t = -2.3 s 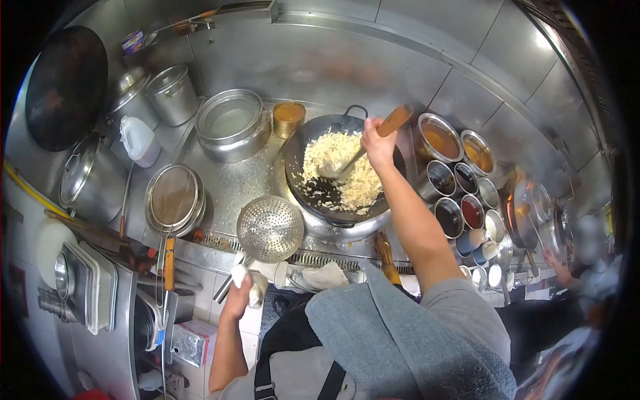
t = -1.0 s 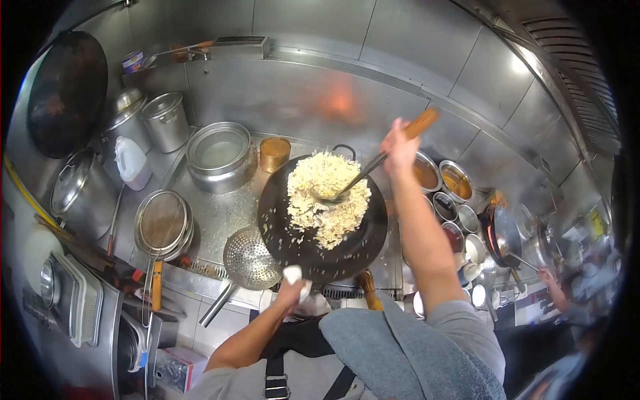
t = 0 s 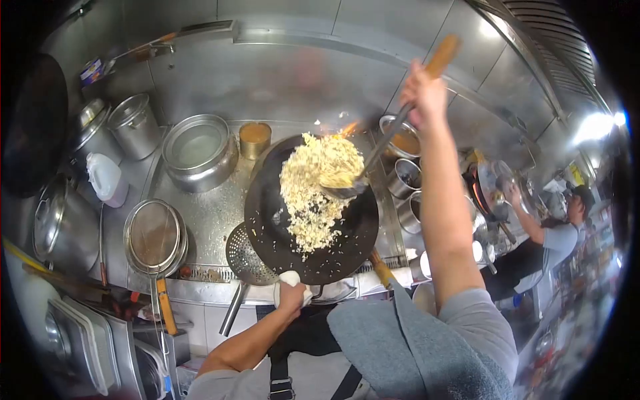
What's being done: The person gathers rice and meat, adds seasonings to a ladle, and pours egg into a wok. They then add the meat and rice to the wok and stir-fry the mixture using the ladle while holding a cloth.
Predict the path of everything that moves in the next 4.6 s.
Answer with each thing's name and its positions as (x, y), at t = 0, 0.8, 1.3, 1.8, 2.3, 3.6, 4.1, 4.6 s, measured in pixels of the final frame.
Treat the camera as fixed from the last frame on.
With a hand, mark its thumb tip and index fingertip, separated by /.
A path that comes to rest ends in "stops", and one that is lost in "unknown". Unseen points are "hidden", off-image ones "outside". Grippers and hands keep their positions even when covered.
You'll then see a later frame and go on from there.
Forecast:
black wok: (311, 210) (318, 197) (322, 181) stops
metal ladle with wooden handle: (392, 130) (354, 168) (402, 129) (391, 127) (364, 134) (359, 153) (396, 154) (363, 158)
white cloth: (291, 286) (300, 264) (309, 271) (258, 306) (272, 344) (257, 341) (261, 359) (255, 339)
left hand: (307, 274)/(303, 265) (309, 263)/(307, 254) (307, 252)/(316, 261) (260, 299)/(262, 298) (281, 344)/(279, 341) (257, 333)/(256, 334) (264, 353)/(264, 352) (240, 327)/(247, 327)
right hand: (412, 62)/(415, 76) (379, 121)/(383, 131) (430, 61)/(431, 74) (399, 85)/(401, 97) (360, 111)/(362, 121) (362, 119)/(364, 131) (382, 116)/(383, 126) (384, 122)/(387, 128)

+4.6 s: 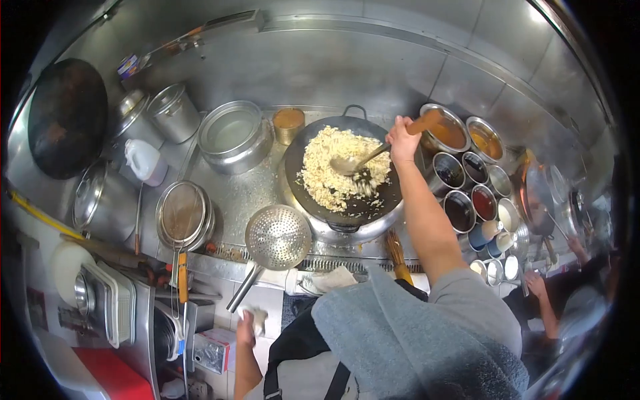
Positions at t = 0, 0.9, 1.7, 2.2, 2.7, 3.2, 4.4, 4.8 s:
metal ladle with wooden handle: (380, 150) (364, 204) (386, 182) (378, 162) (395, 137) (375, 130) (418, 141) (422, 132)
white cloth: (256, 320) (319, 226) (327, 227) (339, 237) (333, 230) (279, 283) (269, 289) (316, 261)
left hand: (244, 306)/(253, 307) (308, 223)/(322, 202) (329, 217)/(336, 222) (343, 230)/(346, 231) (336, 221)/(340, 223) (280, 277)/(281, 273) (278, 286)/(273, 275) (310, 248)/(320, 249)
right hand: (404, 109)/(408, 116) (332, 231)/(333, 224) (405, 182)/(403, 173) (388, 90)/(393, 105) (386, 62)/(396, 80) (369, 82)/(378, 93) (417, 95)/(420, 111) (434, 97)/(435, 106)

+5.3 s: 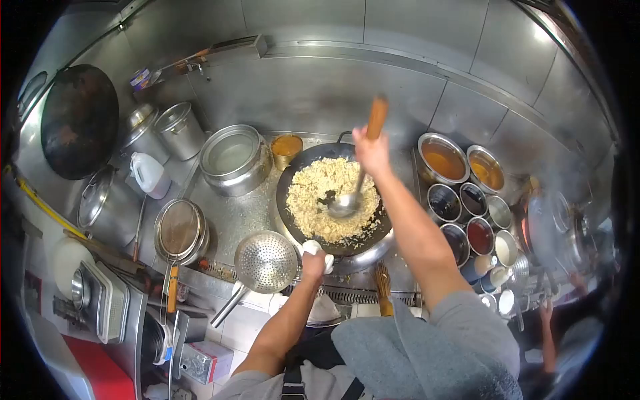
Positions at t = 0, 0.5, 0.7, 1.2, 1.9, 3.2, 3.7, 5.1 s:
black wok: (335, 198) (331, 199) (324, 200) (322, 229) (328, 212) (324, 203) stops
metal ladle with wooden handle: (363, 168) (321, 160) (309, 178) (395, 189) (354, 197) (351, 155) (378, 150) (331, 186)
white cloth: (318, 254) (318, 253) (313, 254) (308, 289) (320, 266) (250, 317) (210, 335) (315, 256)
left hand: (323, 250)/(324, 249) (321, 247)/(317, 245) (318, 242)/(322, 249) (316, 278)/(318, 273) (322, 260)/(324, 262) (245, 305)/(254, 306) (205, 326)/(210, 323) (320, 245)/(324, 250)
right hand: (355, 131)/(362, 139) (320, 135)/(327, 148) (293, 149)/(307, 161) (432, 100)/(433, 114) (364, 121)/(372, 137) (352, 96)/(362, 109) (381, 110)/(388, 118) (312, 136)/(328, 148)

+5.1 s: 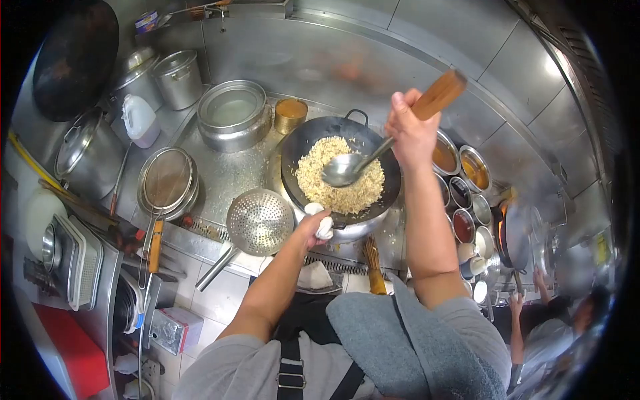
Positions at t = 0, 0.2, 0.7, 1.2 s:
black wok: (340, 170) (338, 177) (337, 188) (332, 192)
metal ladle with wooden handle: (388, 143) (387, 151) (398, 133) (408, 133)
white cloth: (320, 219) (320, 228) (306, 256) (302, 262)
left hand: (328, 208)/(329, 215) (325, 223)/(325, 223) (314, 254)/(313, 249) (311, 260)/(311, 251)
right hand: (383, 95)/(391, 109) (405, 93)/(408, 105) (425, 76)/(427, 90) (442, 73)/(441, 89)

